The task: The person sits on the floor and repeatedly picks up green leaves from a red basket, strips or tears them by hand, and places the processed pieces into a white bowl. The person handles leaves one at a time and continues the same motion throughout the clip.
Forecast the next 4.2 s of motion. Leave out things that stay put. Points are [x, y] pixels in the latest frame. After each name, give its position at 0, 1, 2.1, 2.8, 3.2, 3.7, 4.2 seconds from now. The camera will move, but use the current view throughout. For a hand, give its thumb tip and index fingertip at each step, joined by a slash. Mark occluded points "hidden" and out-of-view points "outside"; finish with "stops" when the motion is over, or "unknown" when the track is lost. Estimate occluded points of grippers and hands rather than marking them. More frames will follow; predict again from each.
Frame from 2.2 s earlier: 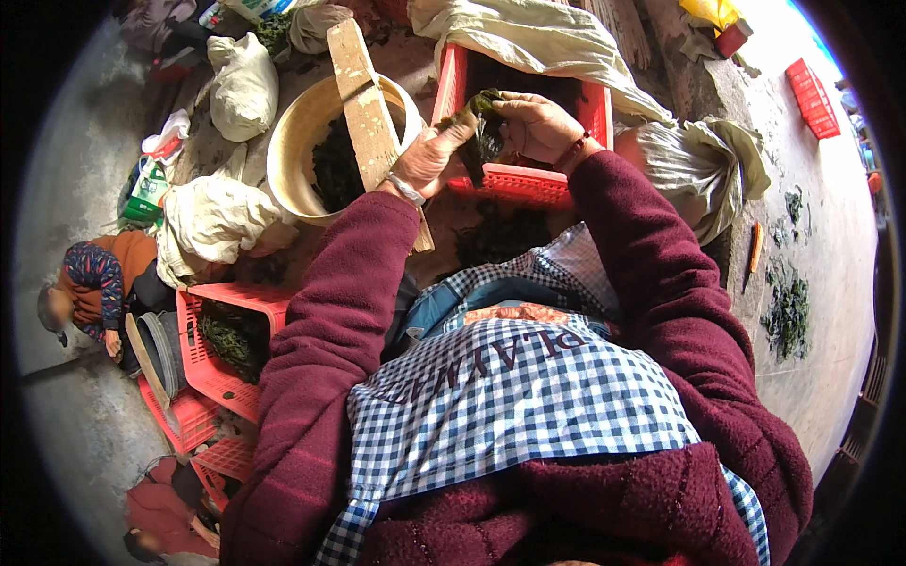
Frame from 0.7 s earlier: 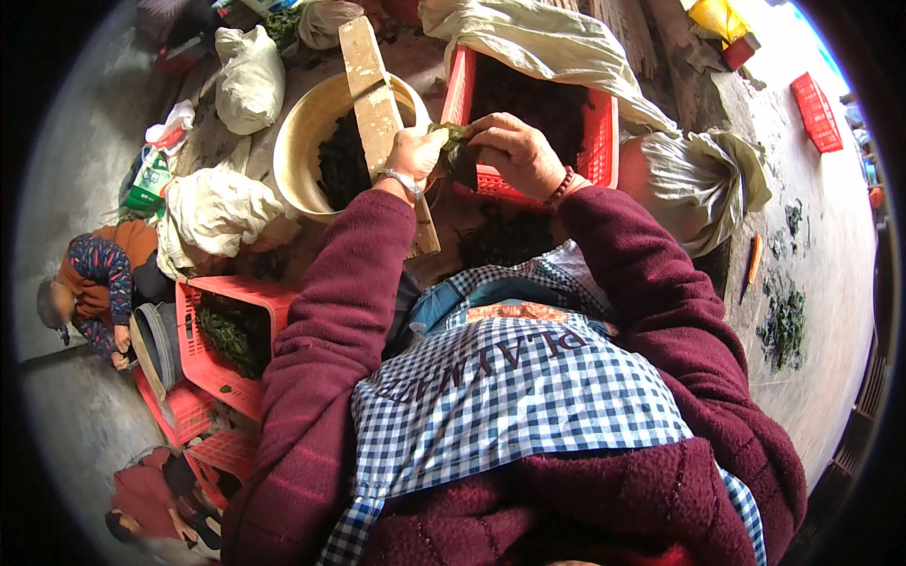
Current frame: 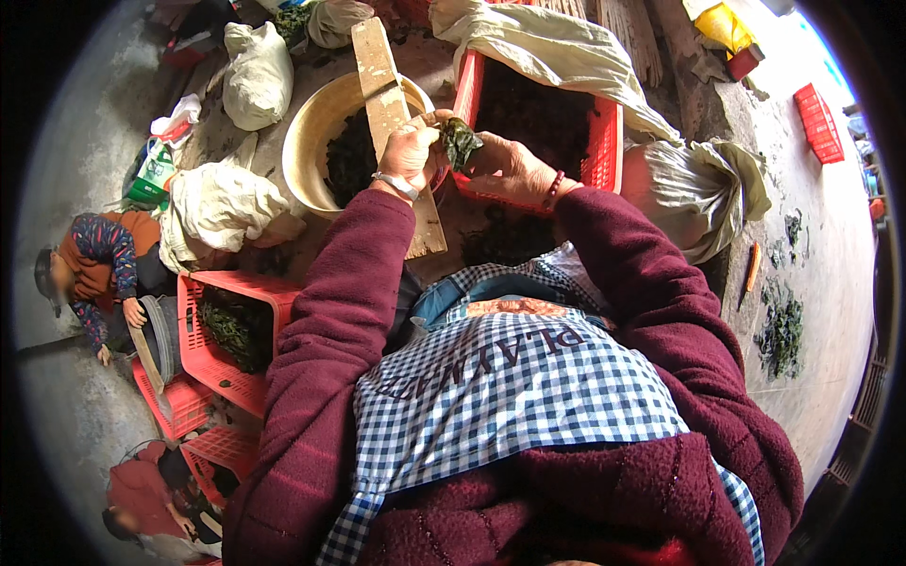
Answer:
green seaweed leaf: [457, 143] [455, 136] [456, 129] [456, 126] [418, 132] [432, 147] [440, 129]
left hand: [444, 129]/[452, 118] [422, 115]/[435, 112] [423, 124]/[411, 105] [440, 129]/[438, 119] [398, 111]/[410, 99] [424, 129]/[429, 121] [410, 121]/[407, 117]
right hand: [470, 178]/[463, 151] [475, 120]/[460, 128] [467, 103]/[460, 104] [461, 100]/[455, 102] [446, 134]/[440, 133] [448, 133]/[450, 132] [466, 112]/[466, 111]

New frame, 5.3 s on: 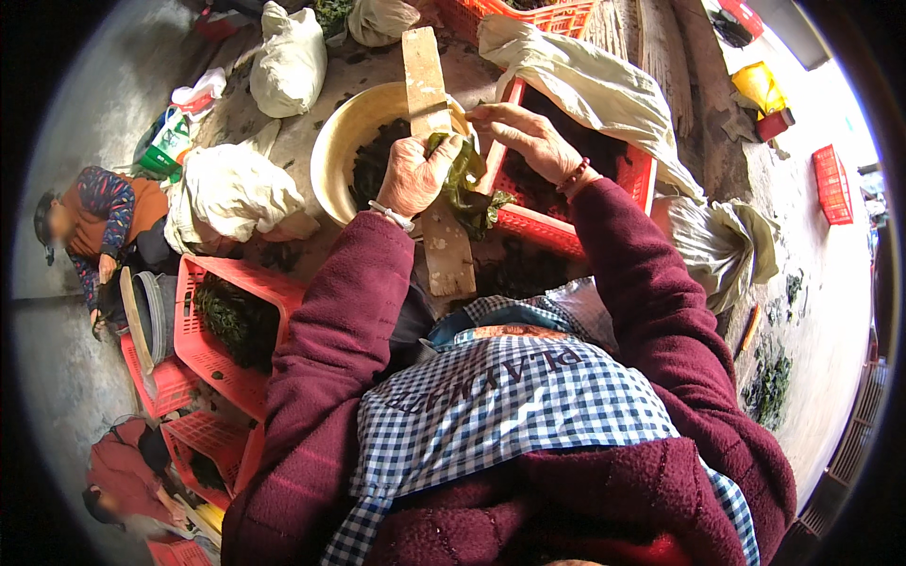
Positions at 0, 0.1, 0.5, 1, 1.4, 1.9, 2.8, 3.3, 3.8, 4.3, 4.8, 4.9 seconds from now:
green seaweed leaf: [464, 181] [470, 172] [464, 144] [455, 142] [445, 125] [419, 103] [362, 123] [356, 181] [314, 180] [331, 215] [223, 181] [231, 159]
left hand: [458, 139]/[463, 142] [453, 132]/[459, 133] [431, 97]/[426, 109] [416, 96]/[415, 105] [361, 74]/[376, 94] [240, 50]/[262, 46] [157, 27]/[191, 10] [220, 39]/[274, 22] [146, 118]/[190, 110] unknown
right hand: [492, 132]/[479, 120] [473, 135]/[460, 129] [463, 106]/[460, 107] [467, 113]/[465, 117] [527, 124]/[525, 124] [626, 175]/[632, 180] [642, 126]/[634, 119] [509, 147]/[492, 136] [387, 187]/[397, 161] [458, 221]/[450, 206] [347, 268]/[372, 182] [358, 216]/[372, 177]

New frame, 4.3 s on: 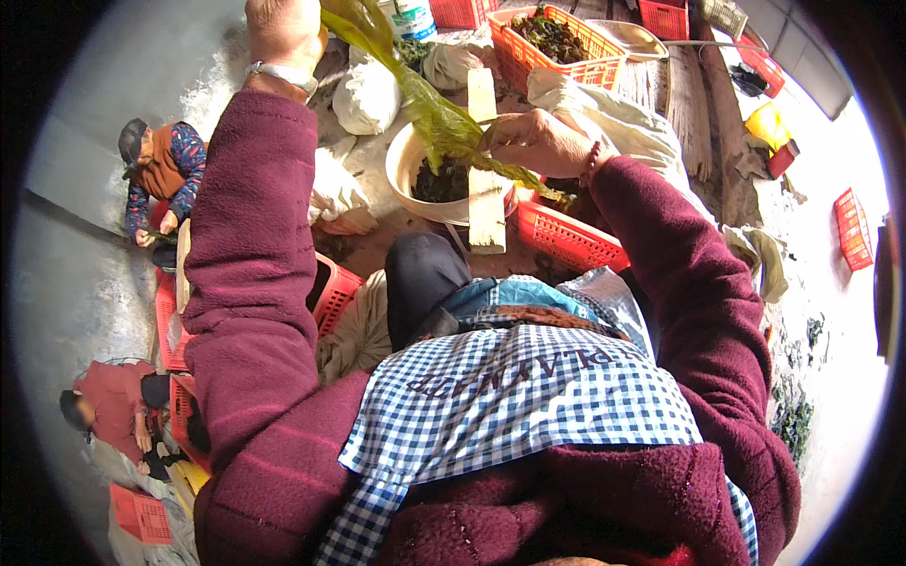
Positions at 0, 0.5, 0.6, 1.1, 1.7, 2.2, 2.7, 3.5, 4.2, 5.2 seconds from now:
green seaweed leaf: [432, 110] [401, 62] [401, 62] [493, 123] [491, 142] [501, 151] [492, 136] [491, 148] [471, 109] [521, 185]
left hand: outside outside outside [449, 109]/[445, 95] [466, 107]/[468, 114] [477, 109]/[473, 119] [446, 88]/[447, 99] [360, 67]/[353, 70] [410, 11]/[405, 16] [494, 173]/[524, 170]
right hand: [498, 156]/[494, 151] [432, 142]/[454, 105] [443, 122]/[453, 109] [503, 99]/[501, 102] [501, 118]/[496, 125] [511, 126]/[509, 132] [542, 114]/[538, 123] [694, 212]/[696, 221] [613, 185]/[608, 183] [533, 160]/[523, 163]

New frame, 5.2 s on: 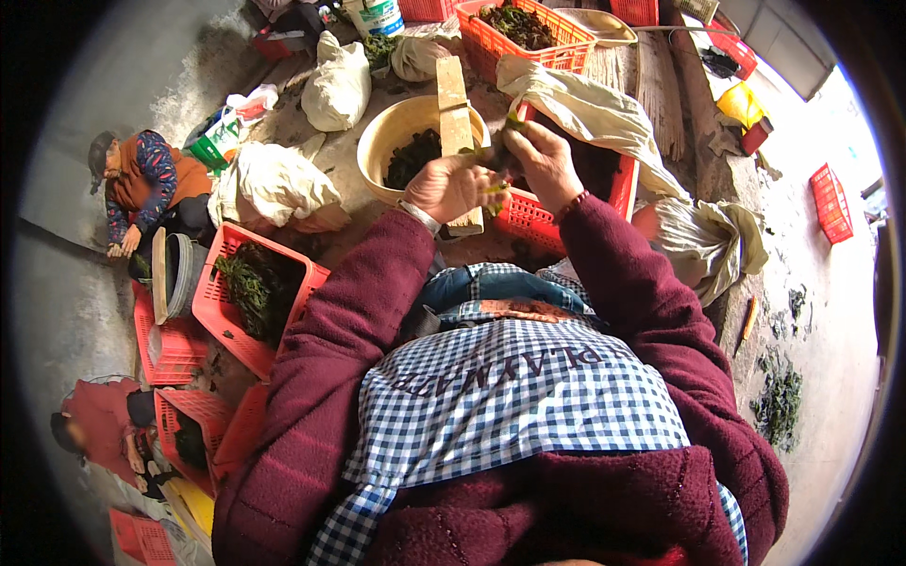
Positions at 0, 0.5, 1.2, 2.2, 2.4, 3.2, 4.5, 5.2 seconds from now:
green seaweed leaf: [495, 163] [496, 171] [497, 189] [513, 161] [501, 149] [514, 138] [529, 178] [527, 202]
left hand: [467, 152]/[497, 148] [493, 197]/[493, 187] [479, 186]/[481, 170] [468, 164]/[471, 133] [491, 158]/[500, 148] [421, 116]/[423, 125] [516, 200]/[517, 196] [510, 191]/[514, 176]
right hand: [506, 137]/[496, 140] [500, 160]/[493, 155] [493, 174]/[484, 182] [499, 138]/[493, 145] [486, 130]/[482, 132] [510, 124]/[510, 131] [535, 179]/[531, 178] [526, 183]/[514, 191]

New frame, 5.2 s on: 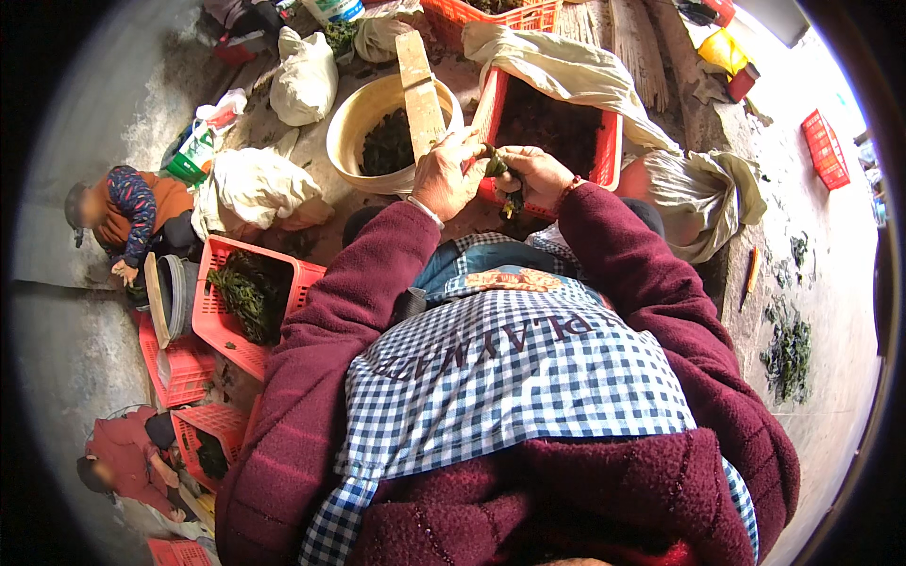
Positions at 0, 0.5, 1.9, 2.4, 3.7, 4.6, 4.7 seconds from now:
green seaweed leaf: [503, 173] [502, 162] [490, 107] [485, 76] [477, 75] [482, 116] [481, 118]
left hand: [483, 163]/[484, 147] [464, 143]/[468, 143] [386, 104]/[383, 110] [459, 101]/[458, 80] [490, 93]/[488, 60] [480, 108]/[481, 98] [475, 108]/[475, 100]
right hand: [499, 153]/[487, 163] [498, 139]/[491, 152] [483, 90]/[486, 100] [475, 40]/[474, 45] [470, 40]/[453, 42] [483, 113]/[475, 110] [482, 116]/[475, 109]

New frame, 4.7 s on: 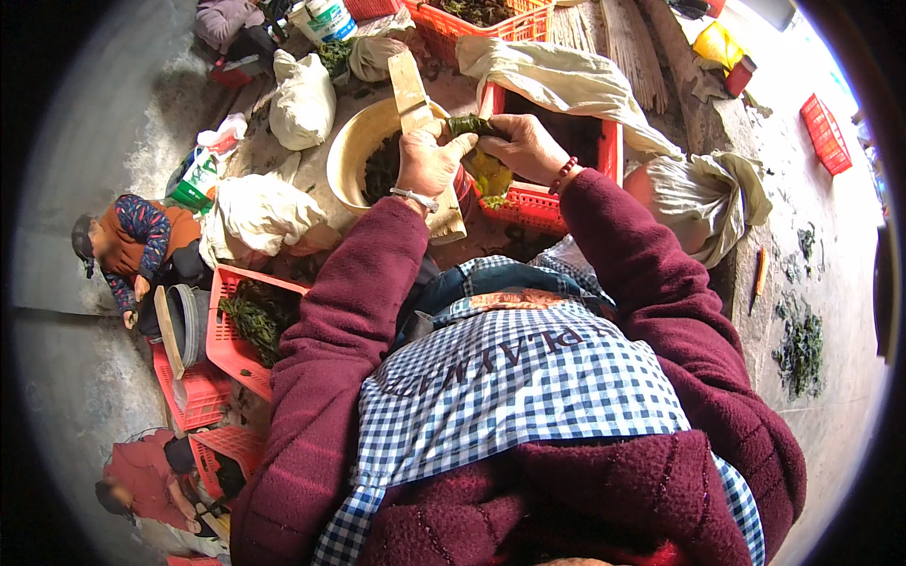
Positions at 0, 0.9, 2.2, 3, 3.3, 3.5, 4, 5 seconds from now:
green seaweed leaf: [478, 146] [400, 110] [476, 154] [477, 164] [484, 175] [481, 177] [478, 169] [484, 126]
left hand: [472, 136]/[471, 128] [357, 45]/[370, 40] [436, 139]/[454, 137] [467, 173]/[463, 160] [471, 171]/[465, 163] [466, 175]/[464, 166] [442, 146]/[447, 151] [389, 113]/[384, 121]
right hand: [479, 144]/[472, 137] [564, 167]/[558, 163] [499, 140]/[491, 139] [477, 161]/[474, 166] [478, 161]/[472, 171] [477, 161]/[467, 171] [462, 141]/[460, 149] [472, 112]/[474, 122]

